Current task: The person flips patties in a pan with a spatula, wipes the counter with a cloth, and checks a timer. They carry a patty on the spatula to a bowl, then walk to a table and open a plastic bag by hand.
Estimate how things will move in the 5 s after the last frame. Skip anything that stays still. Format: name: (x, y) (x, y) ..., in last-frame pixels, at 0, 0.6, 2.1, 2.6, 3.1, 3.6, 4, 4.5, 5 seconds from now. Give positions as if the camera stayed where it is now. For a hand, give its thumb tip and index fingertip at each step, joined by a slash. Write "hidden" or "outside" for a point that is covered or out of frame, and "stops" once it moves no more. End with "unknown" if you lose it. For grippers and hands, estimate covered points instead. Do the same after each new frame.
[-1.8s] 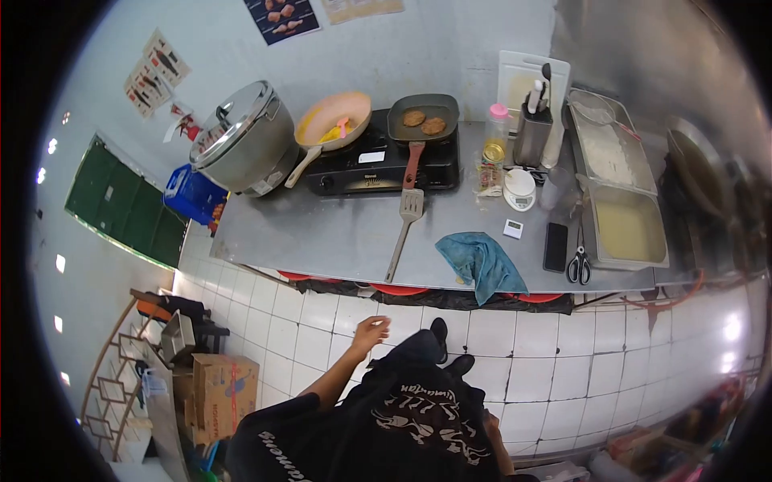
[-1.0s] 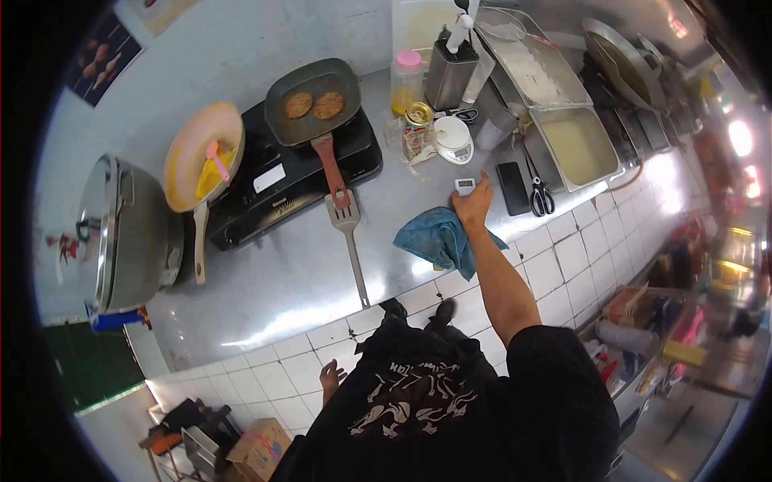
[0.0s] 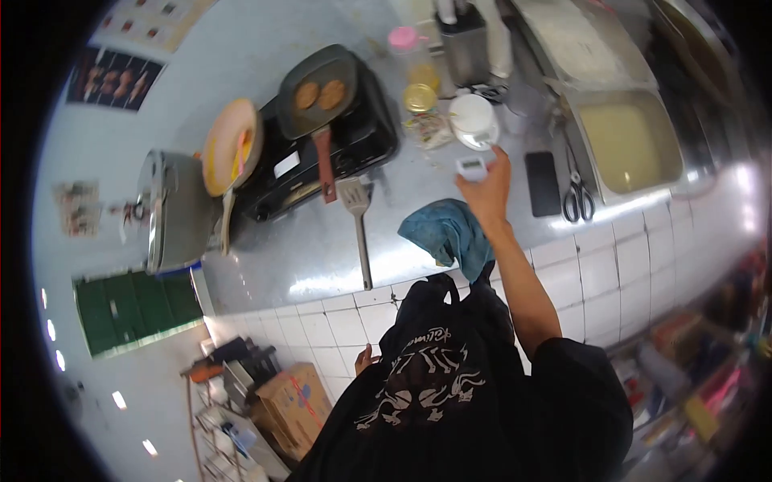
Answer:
small white digital timer: (472, 167) (486, 180) stops
gray slotted spatula: (359, 224) (359, 224) (347, 229) (351, 171) (379, 127) (319, 87) (330, 94) (304, 80) (306, 70)
left hand: (365, 338)/(367, 343) (375, 334)/(381, 340) (368, 314)/(386, 323) (341, 186)/(359, 191) (349, 163)/(363, 158) (343, 173)/(354, 166) (312, 258)/(332, 253) (324, 327)/(343, 315) (335, 308)/(354, 293)
right hand: (461, 175)/(493, 144) (405, 243)/(411, 218) (375, 255)/(380, 245) (365, 230)/(371, 215) (399, 197)/(414, 182) (342, 106)/(344, 88) (336, 88)/(344, 74) (322, 82)/(311, 72) (324, 76)/(312, 64)

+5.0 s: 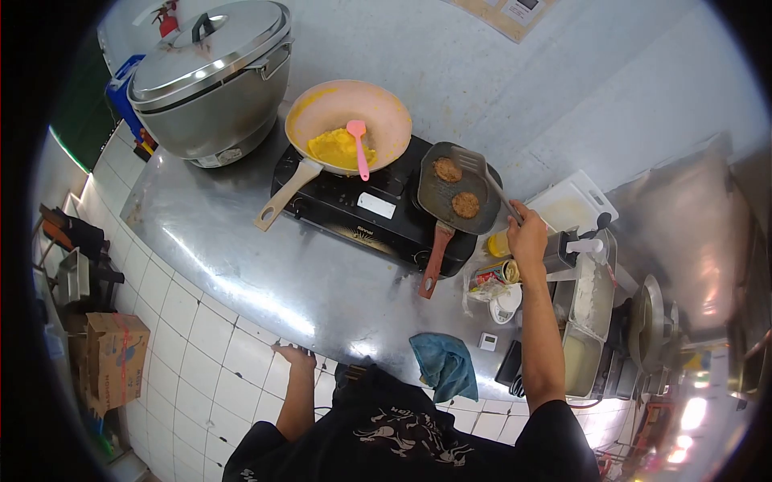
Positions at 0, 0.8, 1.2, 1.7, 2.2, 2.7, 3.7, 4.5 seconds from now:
gray slotted spatula: (493, 184) (489, 198) (483, 198) (496, 195) (503, 190) (497, 207) (512, 219) (507, 201)
round brown patty: (448, 170) (442, 199) (446, 190) (446, 190) (446, 190) (454, 197) (476, 213) (489, 191)
round brown patty: (466, 205) (466, 205) (466, 205) (466, 205) (473, 176) (495, 177) stops
right hand: (511, 216)/(513, 198) (520, 228)/(518, 211) (508, 229)/(506, 213) (527, 226)/(526, 208) (524, 221)/(524, 205) (524, 238)/(522, 222) (540, 251)/(537, 234) (532, 239)/(529, 220)

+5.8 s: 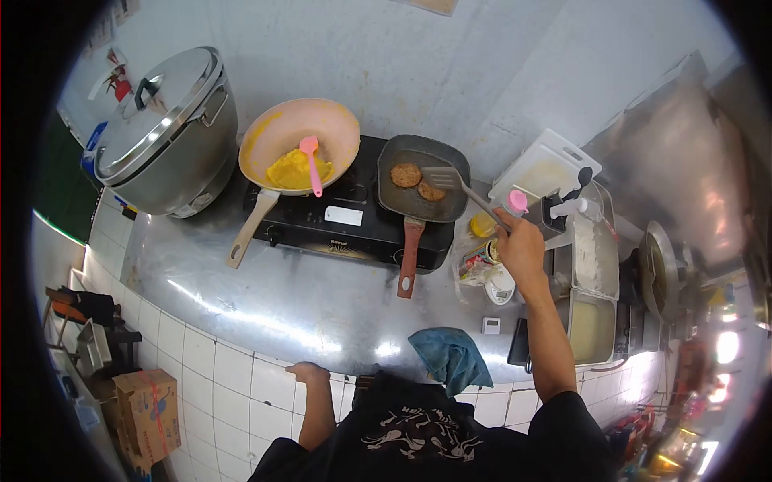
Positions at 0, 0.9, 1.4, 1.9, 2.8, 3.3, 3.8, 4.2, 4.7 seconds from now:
gray slotted spatula: (470, 194) (469, 187) (457, 185) (446, 179) (445, 183) (436, 188) (474, 181) (461, 208) (464, 200)
right hand: (501, 224)/(499, 207) (496, 223)/(494, 203) (486, 216)/(483, 197) (474, 215)/(471, 197) (468, 211)/(467, 197) (469, 184)/(480, 188) (502, 196)/(509, 191) (494, 220)/(493, 213) (497, 213)/(494, 208)

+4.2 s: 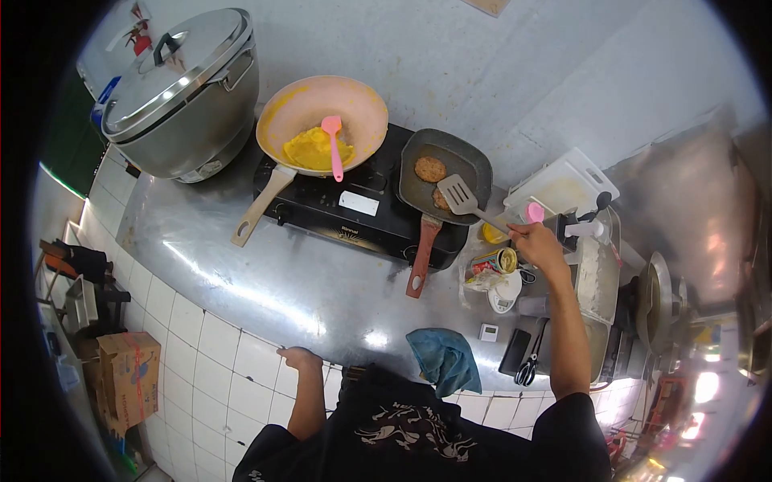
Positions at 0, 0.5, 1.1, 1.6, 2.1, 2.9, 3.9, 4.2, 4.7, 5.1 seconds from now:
gray slotted spatula: (481, 213) (486, 207) (479, 193) (460, 189) (462, 187) (480, 177) (506, 215) (509, 193) (489, 170) (473, 190)
round brown patty: (429, 169) (429, 169) (429, 169) (429, 169) (429, 169) (429, 169) (429, 169) (429, 169) (429, 169) (455, 196)
round brown patty: (446, 198) (446, 198) (446, 198) (446, 198) (446, 198) (446, 198) (464, 193) (457, 174) (438, 162) (437, 160)
right hand: (512, 231)/(511, 224) (518, 225)/(515, 219) (512, 210)/(509, 204) (489, 199)/(487, 197) (490, 198)/(489, 195) (517, 213)/(519, 202) (545, 244)/(540, 229) (542, 224)/(536, 210) (515, 202)/(514, 188) (509, 221)/(509, 207)

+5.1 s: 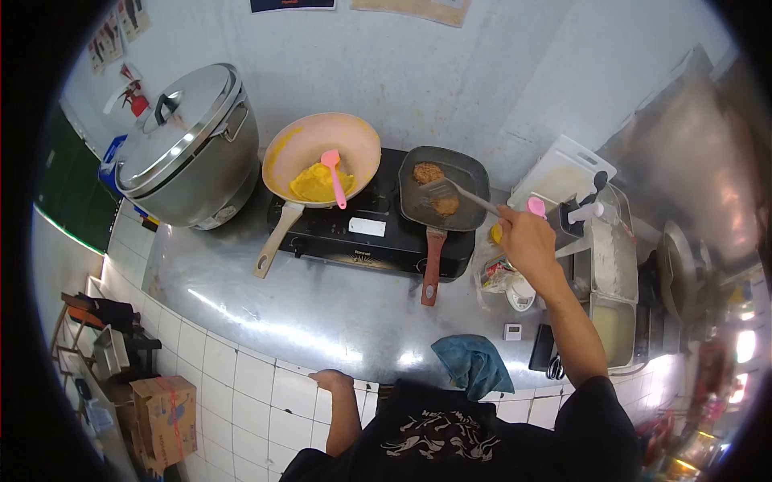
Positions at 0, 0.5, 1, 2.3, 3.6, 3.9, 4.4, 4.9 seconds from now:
gray slotted spatula: (466, 195) (461, 179) (493, 180) (486, 213) (484, 208) (502, 183) (491, 207) (498, 203)
round brown patty: (445, 202) (454, 207) (454, 207) (424, 204) (447, 195) (460, 207) (452, 202) (446, 206)
right hand: (504, 217)/(502, 204) (498, 204)/(495, 191) (526, 203)/(524, 191) (517, 208)/(526, 215) (519, 221)/(519, 217) (537, 210)/(537, 205) (522, 227)/(524, 220) (527, 225)/(528, 221)

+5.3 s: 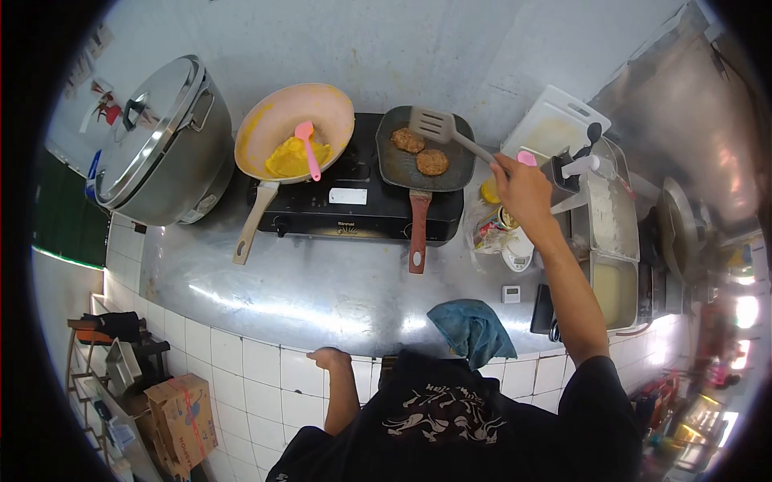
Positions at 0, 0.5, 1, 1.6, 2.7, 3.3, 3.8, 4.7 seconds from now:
gray slotted spatula: (463, 141) (474, 140) (460, 138) (452, 147) (466, 152) (454, 148) (452, 144) (487, 157)
round brown patty: (408, 140) (408, 140) (396, 148) (396, 154) (423, 138) (409, 143) stops
right hand: (496, 162)/(499, 163) (501, 149)/(506, 148) (496, 128)/(500, 128) (490, 134)/(499, 141) (493, 165)/(505, 160) (483, 167)/(489, 157) (481, 163)/(485, 158) (510, 184)/(515, 180)

